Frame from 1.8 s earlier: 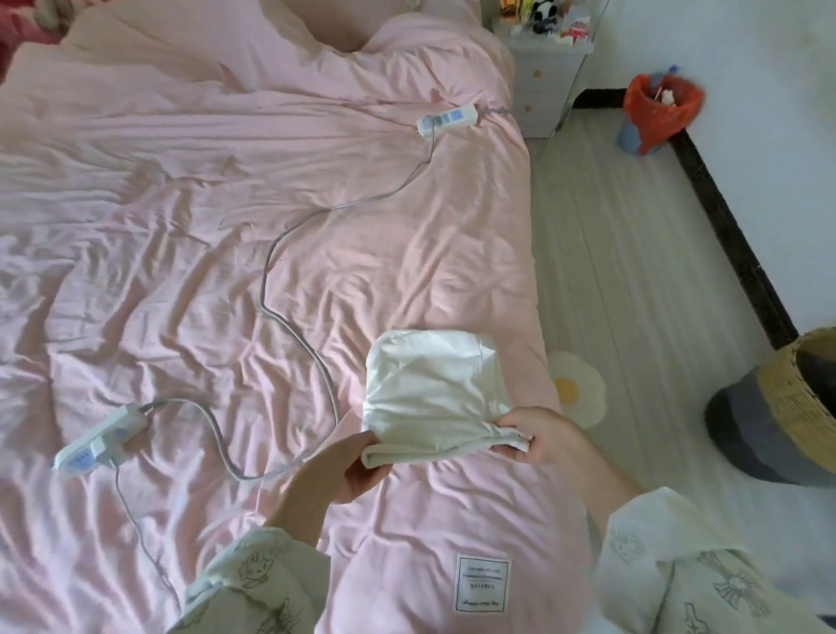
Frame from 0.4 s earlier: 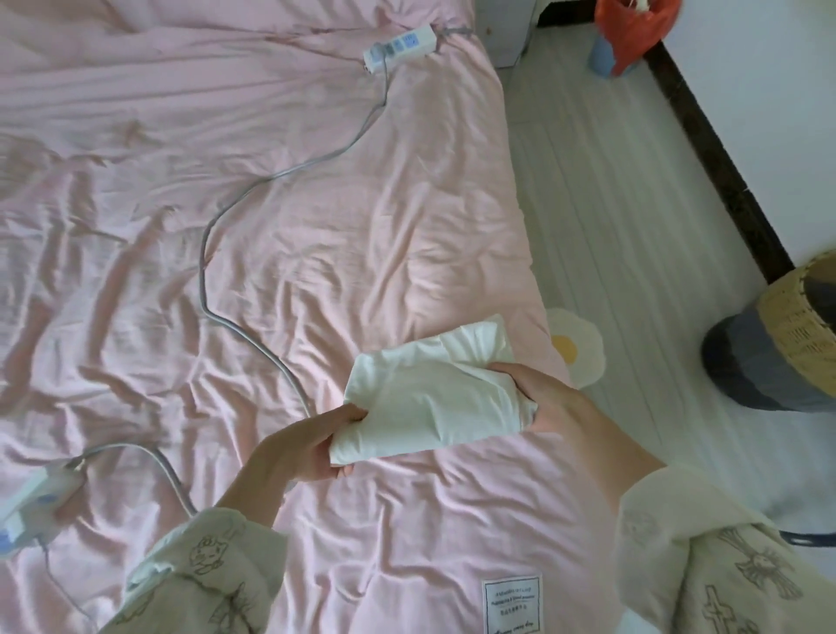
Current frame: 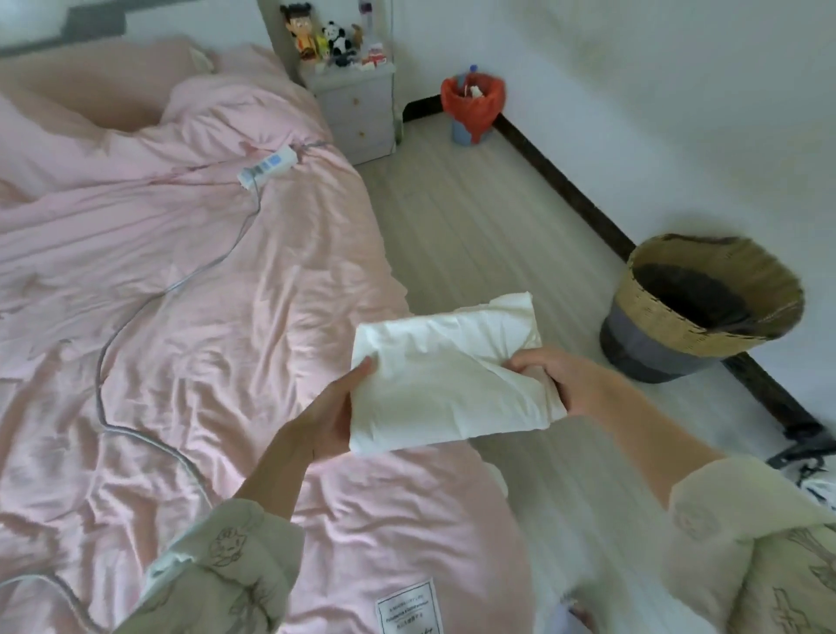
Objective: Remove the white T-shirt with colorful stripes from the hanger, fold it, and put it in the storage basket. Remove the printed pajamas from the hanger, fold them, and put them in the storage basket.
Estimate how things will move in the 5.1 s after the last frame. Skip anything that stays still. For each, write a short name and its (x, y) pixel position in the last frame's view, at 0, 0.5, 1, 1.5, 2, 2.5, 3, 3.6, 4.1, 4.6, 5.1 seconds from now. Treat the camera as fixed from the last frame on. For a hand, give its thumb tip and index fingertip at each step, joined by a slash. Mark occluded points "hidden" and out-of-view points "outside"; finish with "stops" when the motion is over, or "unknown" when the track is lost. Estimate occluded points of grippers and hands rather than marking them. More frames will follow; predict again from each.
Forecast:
folded white T-shirt: (452, 376) (804, 335) (785, 274) (726, 287) (670, 321) (668, 324) (680, 320) (680, 320) hidden hidden hidden
left hand: (379, 361)/(405, 374) (736, 304)/(708, 306) (729, 239)/(709, 249) (684, 269)/(675, 268) (643, 306)/(634, 306) (641, 308)/(630, 304) (753, 229)/(748, 240) outside outside unknown
right hand: (502, 373)/(495, 373) outside (835, 279)/(834, 288) (762, 289)/(764, 294) (701, 323)/(701, 328) (699, 326)/(709, 327) (788, 248)/(786, 261) outside unknown

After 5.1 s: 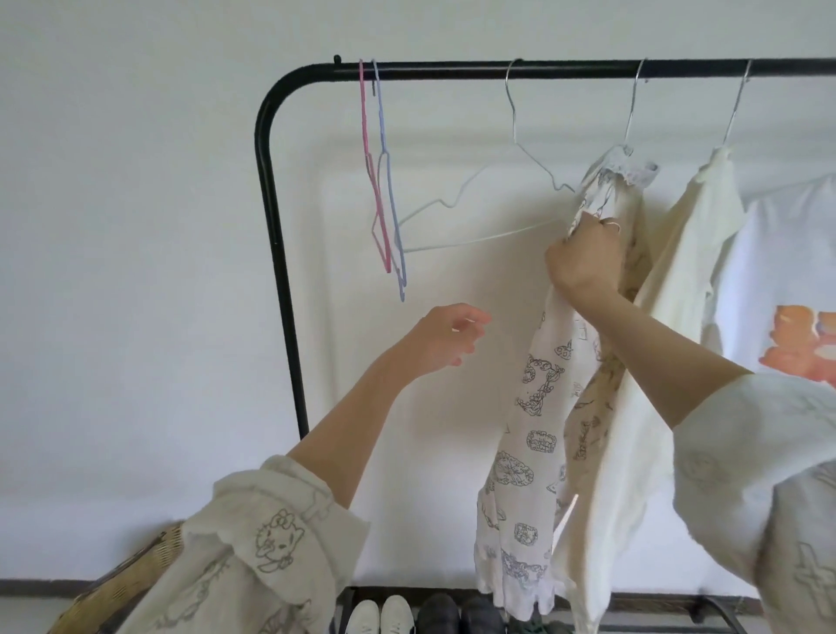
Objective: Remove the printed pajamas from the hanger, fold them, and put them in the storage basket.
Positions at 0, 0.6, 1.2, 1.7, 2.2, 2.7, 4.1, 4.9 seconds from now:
printed pajama top: (555, 386) (603, 334) (577, 345) (580, 367) (570, 360) (568, 352) (553, 337) (572, 400)
white wire hanger: (626, 148) (626, 148) (626, 148) (601, 150) (581, 148) (570, 155) (481, 116) (451, 156)
left hand: (476, 324)/(491, 320) (579, 204)/(531, 196) (627, 230)/(607, 236) (595, 252)/(573, 257) (544, 277)/(524, 261) (541, 276)/(533, 296) (476, 131)/(499, 143) (430, 163)/(457, 172)
right hand: (573, 242)/(578, 231) (632, 232)/(663, 245) (611, 223)/(605, 247) (560, 216)/(577, 234) (536, 232)/(525, 227) (533, 219)/(518, 235) (526, 222)/(537, 242) (566, 286)/(570, 291)

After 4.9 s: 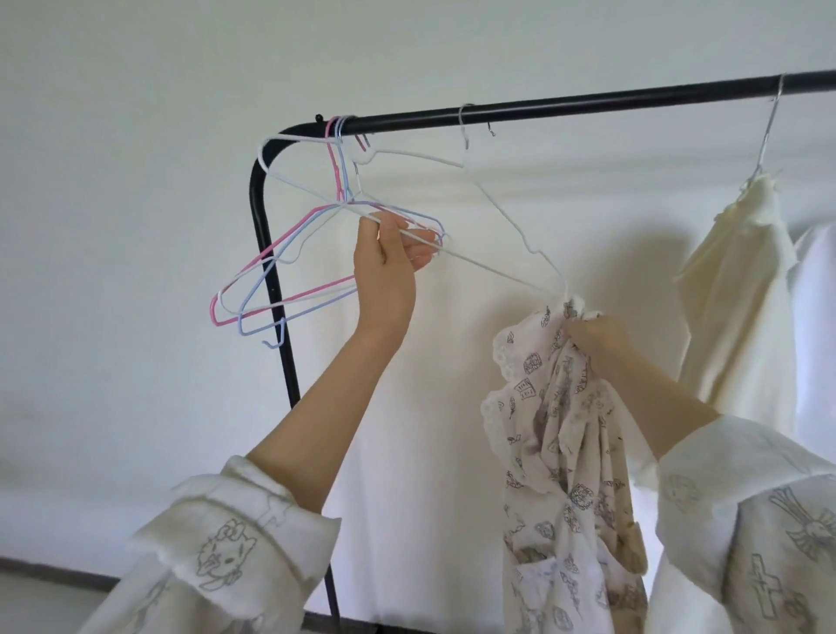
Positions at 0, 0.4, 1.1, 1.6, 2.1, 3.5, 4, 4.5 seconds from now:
printed pajama top: (564, 464) (555, 555) outside hidden hidden hidden hidden hidden
left hand: (381, 221)/(405, 229) (449, 387)/(421, 350) unknown
right hand: (569, 330)/(572, 336) (484, 405)/(480, 395) outside unknown

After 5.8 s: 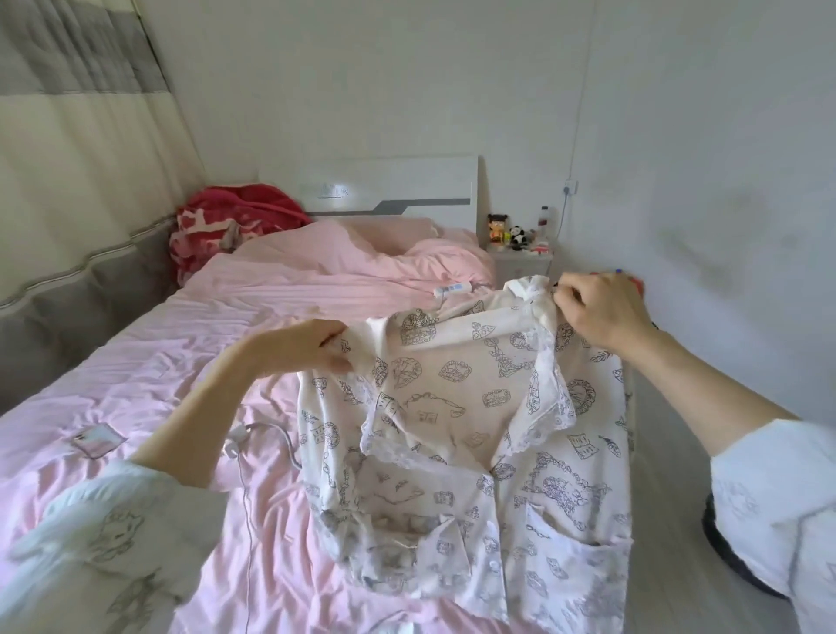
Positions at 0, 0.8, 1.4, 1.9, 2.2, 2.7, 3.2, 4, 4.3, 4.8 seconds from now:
printed pajama top: (477, 464) (407, 381) (409, 421) (415, 446) (411, 445) (391, 427) (389, 429) (387, 428) (389, 429) (391, 434)
left hand: (356, 368)/(347, 360) (349, 317)/(332, 325) (335, 380)/(332, 374) (318, 469)/(298, 475) (321, 518)/(315, 526) (281, 480)/(282, 470) (269, 509)/(273, 534) (267, 492)/(271, 490) (222, 500)/(231, 504) (244, 524)/(253, 520)
right hand: (559, 283)/(570, 306) (443, 307)/(460, 311) (438, 358)/(444, 359) (396, 434)/(398, 432) (360, 468)/(358, 467) (305, 444)/(297, 462) (297, 455)/(292, 462) (301, 439)/(295, 443) (305, 456)/(302, 463) (294, 487)/(291, 488)

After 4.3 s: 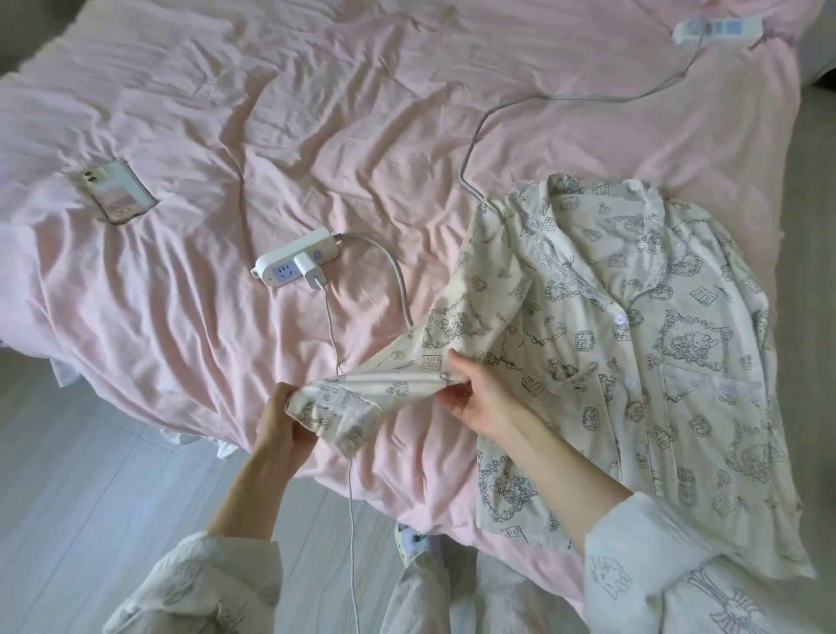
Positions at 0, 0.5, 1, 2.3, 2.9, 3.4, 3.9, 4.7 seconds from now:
printed pajama top: (627, 373) (624, 378) (673, 373) (711, 342) (676, 337) (659, 340) (629, 370) (625, 340)
left hand: (307, 385)/(320, 387) (339, 419)/(353, 420) (398, 174)/(415, 198) (625, 260)/(625, 268) (524, 245)/(538, 254) (509, 228)/(502, 240) (513, 297)/(523, 304) (488, 292)/(494, 291)
right hand: (446, 356)/(440, 367) (420, 395)/(417, 402) (526, 316)/(519, 326) (791, 221)/(778, 208) outside (826, 268)/(807, 265) (797, 357)/(777, 368) (582, 250)/(574, 256)

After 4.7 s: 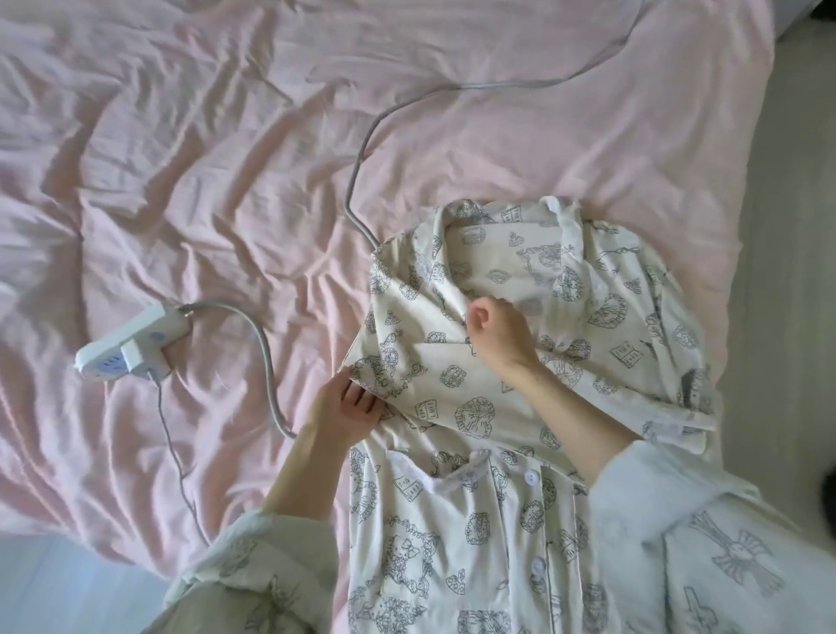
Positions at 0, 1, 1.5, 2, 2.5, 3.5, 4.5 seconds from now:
printed pajama top: (522, 425) (520, 420) (525, 462) (527, 496) (514, 528) (535, 467) (586, 481)
left hand: (364, 367)/(369, 368) (339, 403)/(345, 407) (355, 530)/(355, 522) (366, 594)/(368, 602) outside (578, 504)/(593, 459) (607, 442)/(596, 425)
right hand: (472, 310)/(468, 314) (415, 369)/(409, 343) (425, 517)/(416, 483) outside/(454, 596) outside (716, 554)/(703, 541) outside

